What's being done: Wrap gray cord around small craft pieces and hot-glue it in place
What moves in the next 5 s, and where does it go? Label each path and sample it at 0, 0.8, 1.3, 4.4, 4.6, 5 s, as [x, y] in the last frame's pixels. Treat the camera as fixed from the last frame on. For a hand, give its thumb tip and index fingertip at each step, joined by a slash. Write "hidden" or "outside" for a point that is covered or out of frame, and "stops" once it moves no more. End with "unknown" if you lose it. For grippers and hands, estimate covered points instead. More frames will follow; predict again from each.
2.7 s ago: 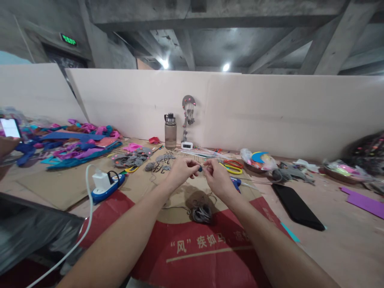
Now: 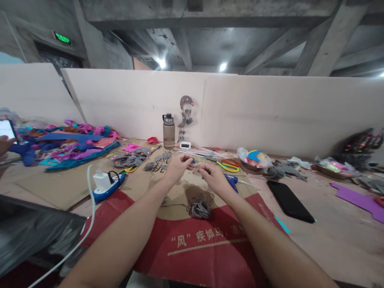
small blue craft piece with gray cord: [194, 161] [191, 157] [190, 157] [212, 179] stops
blue hot glue gun: [232, 181] [229, 174] [222, 158] [212, 163] stops
left hand: [194, 159]/[193, 160] [191, 157]/[190, 155] [193, 156]/[190, 155] [215, 180]/[212, 178] stops
right hand: [201, 169]/[199, 174] [232, 179]/[233, 182] [215, 168]/[214, 161] unknown

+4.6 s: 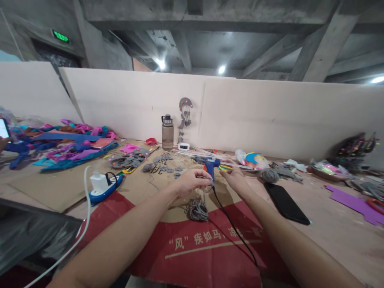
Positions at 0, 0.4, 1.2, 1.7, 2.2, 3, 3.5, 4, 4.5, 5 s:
small blue craft piece with gray cord: [211, 182] [211, 182] [209, 180] [199, 167] [192, 158] stops
blue hot glue gun: [210, 166] [210, 165] [208, 164] [225, 161] [218, 165] [213, 164] stops
left hand: [213, 184]/[211, 181] [213, 183]/[210, 181] [211, 181]/[209, 179] [202, 168]/[199, 167] [193, 159]/[192, 158] stops

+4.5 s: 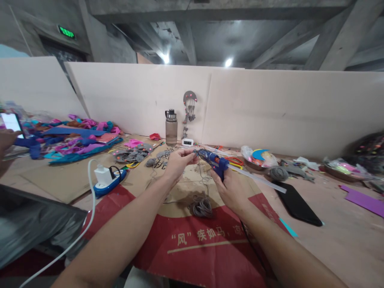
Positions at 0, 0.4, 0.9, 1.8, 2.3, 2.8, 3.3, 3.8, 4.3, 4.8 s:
small blue craft piece with gray cord: [196, 152] [196, 151] [196, 152] [193, 151] [196, 153] [200, 157] [201, 158] [202, 159] stops
blue hot glue gun: [215, 162] [215, 161] [215, 161] [220, 160] [237, 174] [242, 184] stops
left hand: [198, 154]/[197, 153] [198, 153]/[197, 153] [198, 153]/[197, 153] [195, 152]/[193, 151] [195, 152]/[195, 153] [200, 157]/[200, 156] [202, 159]/[200, 158] [203, 158]/[202, 159] [201, 158]/[201, 160] [202, 159]/[201, 162]
right hand: [213, 170]/[211, 165] [213, 171]/[211, 165] [212, 171]/[211, 163] [216, 168]/[214, 166] [232, 172]/[239, 177] [201, 163]/[208, 155] [205, 160]/[204, 161] [206, 159]/[205, 164] [204, 160]/[202, 166] [205, 161]/[205, 167]

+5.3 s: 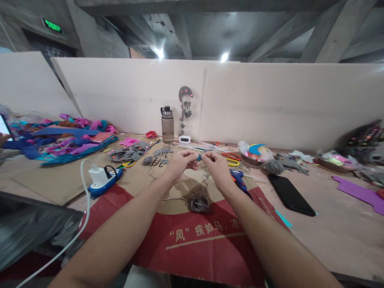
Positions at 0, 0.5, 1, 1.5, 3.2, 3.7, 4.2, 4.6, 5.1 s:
small blue craft piece with gray cord: [199, 158] [202, 159] [202, 161] [200, 160] [205, 185] [198, 154] [199, 156] [199, 156] [174, 142]
gray yarn ball: [274, 167] [274, 167] [274, 167] [274, 167] [173, 134] [176, 139] [185, 140] stops
left hand: [200, 155]/[199, 158] [193, 150]/[195, 155] [202, 161]/[202, 163] [201, 158]/[198, 160] [204, 179]/[209, 182] [198, 151]/[197, 154] [200, 155]/[199, 153] [200, 154]/[198, 156] [174, 140]/[174, 141]
right hand: [202, 156]/[202, 160] [205, 158]/[206, 162] [204, 160]/[203, 162] [203, 160]/[201, 162] [173, 138]/[177, 134] [192, 140]/[193, 140] [199, 158]/[202, 155] [205, 157]/[205, 157] [208, 168]/[203, 173]

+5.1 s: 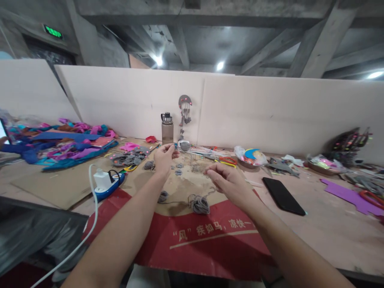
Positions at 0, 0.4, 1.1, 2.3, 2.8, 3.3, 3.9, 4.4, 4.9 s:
small blue craft piece with gray cord: [176, 147] [173, 145] [183, 146] [190, 149] [190, 150] [190, 150] [187, 150] [193, 153] [201, 160]
blue hot glue gun: [235, 180] [235, 180] [228, 175] [211, 156] [209, 158] [210, 158] [218, 157] [219, 177] hidden
left hand: [176, 145]/[175, 146] [174, 144]/[173, 146] [183, 147]/[184, 147] [190, 151]/[190, 150] [191, 152]/[190, 151] [191, 152]/[190, 151] [188, 150]/[187, 151] [193, 154]/[192, 152] [200, 160]/[201, 159]
right hand: [209, 171]/[204, 176] [206, 214]/[198, 219] [229, 181]/[231, 180] [208, 168]/[207, 162] [207, 169]/[205, 163] [207, 168]/[206, 160] [213, 165]/[213, 161] [216, 163]/[221, 164] [204, 161]/[206, 162]

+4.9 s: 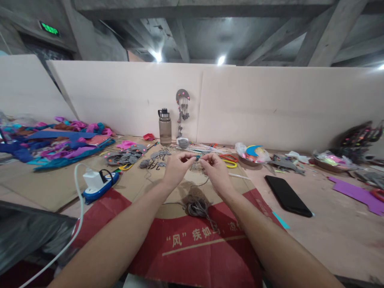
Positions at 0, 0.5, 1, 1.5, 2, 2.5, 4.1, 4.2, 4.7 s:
small blue craft piece with gray cord: [197, 158] [197, 161] [197, 161] [202, 162] [201, 166] [200, 168] [194, 164] [191, 161] [162, 143]
left hand: [196, 158]/[197, 157] [197, 158]/[198, 161] [195, 160]/[195, 163] [201, 162]/[201, 162] [200, 167]/[202, 165] [199, 163]/[201, 164] [192, 162]/[193, 164] [190, 158]/[190, 161] [161, 140]/[159, 142]
right hand: [201, 159]/[203, 160] [203, 159]/[203, 163] [200, 160]/[202, 162] [206, 160]/[205, 164] [205, 165]/[204, 168] [204, 166]/[204, 170] [201, 169]/[198, 167] [201, 169]/[197, 169] [210, 165]/[207, 168]

